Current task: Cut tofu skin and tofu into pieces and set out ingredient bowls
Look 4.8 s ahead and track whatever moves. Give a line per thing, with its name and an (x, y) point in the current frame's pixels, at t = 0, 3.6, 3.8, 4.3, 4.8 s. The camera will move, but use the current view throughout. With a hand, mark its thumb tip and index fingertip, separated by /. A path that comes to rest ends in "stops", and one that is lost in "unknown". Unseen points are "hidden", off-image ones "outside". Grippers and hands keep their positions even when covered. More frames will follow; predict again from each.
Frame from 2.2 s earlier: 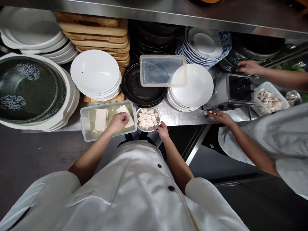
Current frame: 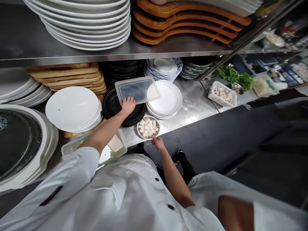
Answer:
clear plastic tofu tub with green latches: (103, 149) (104, 165) (109, 167) (158, 144) (224, 135)
translucent rectangular lid: (137, 91) (103, 163) (109, 165) (168, 144) (238, 133)
steel bowl of white tofu cubes: (148, 128) hidden (132, 137) (214, 136) (283, 139)
left hand: (134, 103)/(135, 102) (80, 183)/(81, 180) (87, 178)/(88, 176) (161, 142)/(156, 141) (234, 123)/(228, 125)

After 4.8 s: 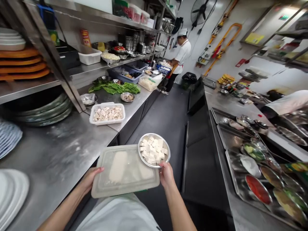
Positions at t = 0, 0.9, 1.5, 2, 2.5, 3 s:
clear plastic tofu tub with green latches: (126, 172) (150, 102) (145, 87) (147, 82) stops
translucent rectangular lid: (126, 169) (150, 98) (146, 81) (149, 78) stops
steel bowl of white tofu cubes: (154, 150) (156, 88) (145, 78) (160, 71) (169, 72) (167, 71)
left hand: (104, 169)/(105, 173) (142, 102)/(141, 105) unknown
right hand: (159, 165)/(161, 163) (160, 92)/(160, 92) (150, 79)/(150, 79) (164, 72)/(163, 72) (172, 73)/(172, 74) (170, 72)/(170, 73)

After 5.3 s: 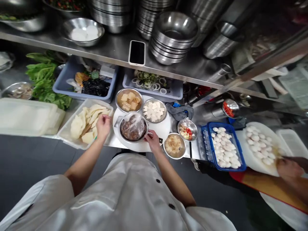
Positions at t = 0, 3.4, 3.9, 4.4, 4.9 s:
film-covered steel bowl of dark food: hidden (101, 128) (106, 136) (105, 145) (102, 148)
left hand: (109, 118)/(109, 118) (100, 142)/(102, 142) (99, 134)/(100, 135) (99, 144)/(102, 141) (97, 144)/(101, 142)
right hand: (145, 134)/(147, 132) (102, 121)/(103, 121) (109, 142)/(110, 142) (102, 124)/(103, 124) (107, 125)/(108, 125)

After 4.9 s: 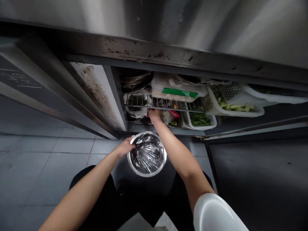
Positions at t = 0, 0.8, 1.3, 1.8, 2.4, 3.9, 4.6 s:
film-covered steel bowl of dark food: (147, 154) (139, 111) hidden hidden hidden hidden hidden
steel bowl of diced carrots and peas: hidden (193, 83) (205, 89) (196, 142) (179, 144) (169, 139) (188, 131)
paper-lined steel bowl of chopped greens: (138, 107) (137, 100) hidden hidden hidden (127, 191) (122, 186)
piece of clear plastic wrap: hidden hidden hidden hidden hidden (81, 172) (72, 170)
left hand: (135, 147)/(140, 142) (137, 112)/(135, 107) unknown
right hand: (146, 105)/(147, 105) (213, 87)/(212, 98) (216, 91)/(225, 94) (214, 157)/(217, 158) (196, 154)/(198, 154) (180, 147)/(182, 147) (211, 140)/(213, 139)

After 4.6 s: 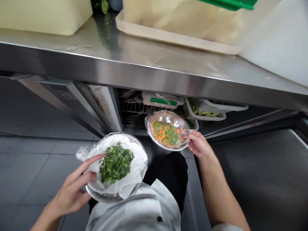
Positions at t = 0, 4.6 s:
piece of clear plastic wrap: (83, 153) (72, 159)
left hand: (94, 181)/(93, 185) (60, 152)/(61, 158)
right hand: (182, 136)/(185, 136) (86, 177)/(81, 145)

